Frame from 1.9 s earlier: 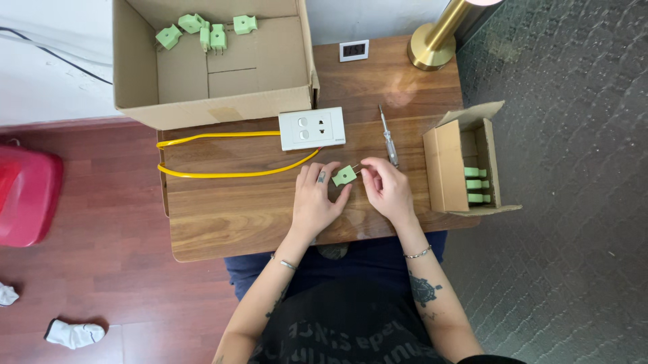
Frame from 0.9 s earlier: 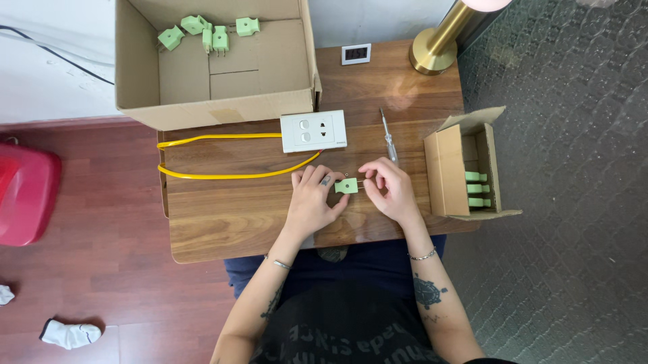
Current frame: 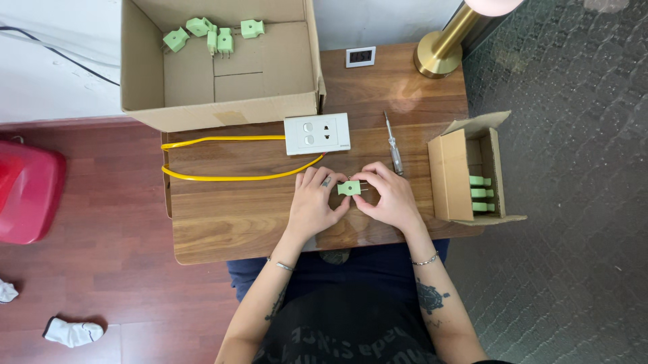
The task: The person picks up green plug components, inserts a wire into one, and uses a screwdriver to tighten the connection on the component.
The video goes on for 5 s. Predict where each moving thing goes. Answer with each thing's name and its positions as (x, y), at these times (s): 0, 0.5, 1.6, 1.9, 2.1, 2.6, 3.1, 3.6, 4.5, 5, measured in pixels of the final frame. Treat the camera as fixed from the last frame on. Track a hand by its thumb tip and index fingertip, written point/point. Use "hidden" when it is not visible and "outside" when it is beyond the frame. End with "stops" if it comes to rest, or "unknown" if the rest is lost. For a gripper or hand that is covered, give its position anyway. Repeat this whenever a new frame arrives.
green plug cover: (349, 188) (350, 188) (358, 170) (358, 170) (359, 168) stops
brass plug prong: hidden hidden (362, 192) (362, 192) (362, 193) (361, 193) (360, 193) (360, 193) (367, 175) (367, 175)
right hand: (355, 198)/(354, 180) (356, 199)/(355, 181) (368, 174)/(360, 167) (368, 174)/(360, 169) (367, 171)/(361, 166) (370, 173)/(365, 169) (364, 194)/(365, 193) (365, 192)/(363, 192) (365, 187)/(365, 185) (367, 186)/(365, 187)

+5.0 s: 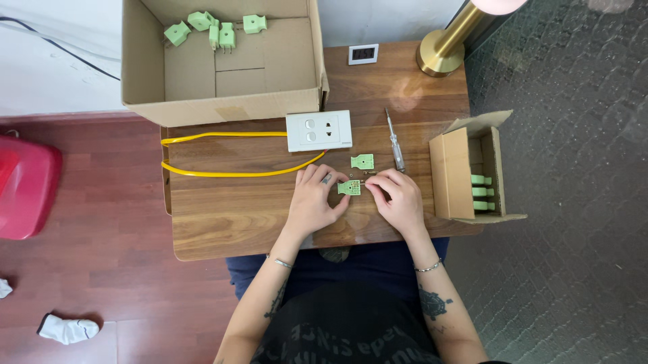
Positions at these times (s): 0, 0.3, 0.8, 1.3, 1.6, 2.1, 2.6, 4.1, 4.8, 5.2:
left hand: (347, 200)/(346, 184) (347, 201)/(347, 184) (347, 201)/(347, 185) (347, 201)/(346, 184) (346, 200)/(347, 183) (315, 171)/(323, 163) (317, 172)/(319, 169) (331, 190)/(335, 191) stops
right hand: (368, 184)/(367, 185) (368, 184)/(367, 186) (371, 180)/(370, 183) (376, 178)/(377, 179) (368, 184)/(368, 182) (356, 195)/(357, 183) stops

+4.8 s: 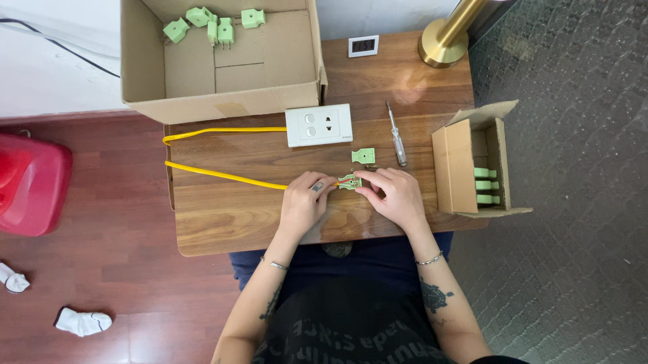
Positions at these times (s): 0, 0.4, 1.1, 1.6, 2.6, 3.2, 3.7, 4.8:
brass plug prong: (365, 172) (365, 172) (365, 172) (365, 172) (359, 183) stops
right hand: (356, 188)/(355, 176) (355, 188)/(355, 175) (360, 187)/(363, 171) (371, 173)/(371, 173) (365, 183)/(362, 184) (364, 184)/(361, 186) (363, 185)/(359, 186) (379, 169)/(378, 170)

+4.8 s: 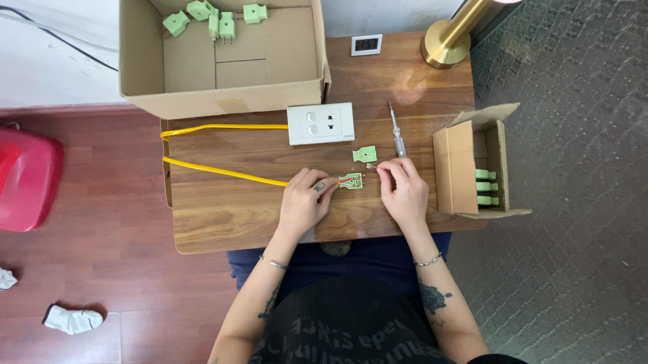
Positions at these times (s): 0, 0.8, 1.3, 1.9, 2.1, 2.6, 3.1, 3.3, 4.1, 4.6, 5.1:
green plug cover: (364, 154) (364, 154) (364, 154) (364, 154) (364, 154) (364, 154) (364, 154) (362, 156) (373, 150) (373, 153) (358, 186)
brass plug prong: (372, 166) (362, 179) (360, 179) (360, 179) (360, 178) (361, 176) (362, 178) (362, 178) (362, 177) (362, 180) hidden
right hand: (380, 168)/(380, 169) (366, 179)/(365, 180) (359, 183)/(359, 181) (359, 184)/(360, 180) (360, 184)/(360, 179) (377, 168)/(373, 165) (374, 163)/(368, 156) (366, 163)/(361, 152) (376, 157)/(381, 143) (373, 161)/(380, 146) (359, 195)/(360, 176)

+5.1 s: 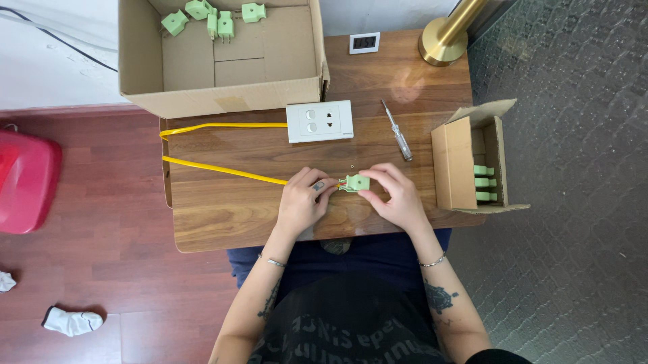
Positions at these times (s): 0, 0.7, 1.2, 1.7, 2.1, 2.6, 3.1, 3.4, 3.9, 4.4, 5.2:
green plug body: (347, 185) (350, 185) (350, 186) (351, 185) (358, 178) (357, 177) (360, 179) (355, 178) (350, 177) (350, 177) (357, 177)
left hand: (335, 185)/(334, 186) (335, 185)/(335, 186) (341, 188)/(340, 178) (351, 190)/(348, 179) (352, 181)/(349, 186) (349, 183)/(352, 185) (351, 181)/(353, 181) (342, 169)/(348, 171) (338, 165)/(340, 163) (340, 163)/(339, 164) (348, 181)/(348, 179)

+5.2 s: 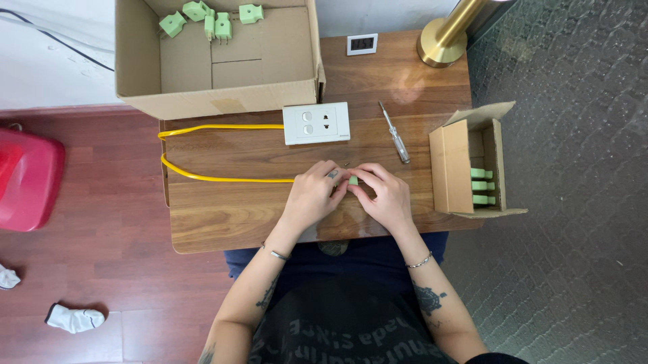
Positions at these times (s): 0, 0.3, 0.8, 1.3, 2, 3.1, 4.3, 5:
green plug body: (352, 180) (352, 180) (351, 180) (346, 180) (350, 181) (335, 156) (337, 160) (340, 159)
green plug cover: hidden hidden hidden hidden (350, 181) (335, 156) (337, 160) (340, 159)
left hand: (343, 184)/(343, 182) (342, 185)/(344, 180) (341, 187)/(343, 181) (335, 191)/(342, 189) (340, 188)/(344, 180) (332, 167)/(335, 159) (339, 171)/(342, 166) (336, 170)/(339, 164)
right hand: (351, 186)/(350, 173) (350, 185)/(350, 173) (350, 185)/(350, 172) (351, 188)/(350, 175) (356, 184)/(357, 166) (346, 162)/(345, 164) (343, 162)/(341, 161) (394, 146)/(406, 146)

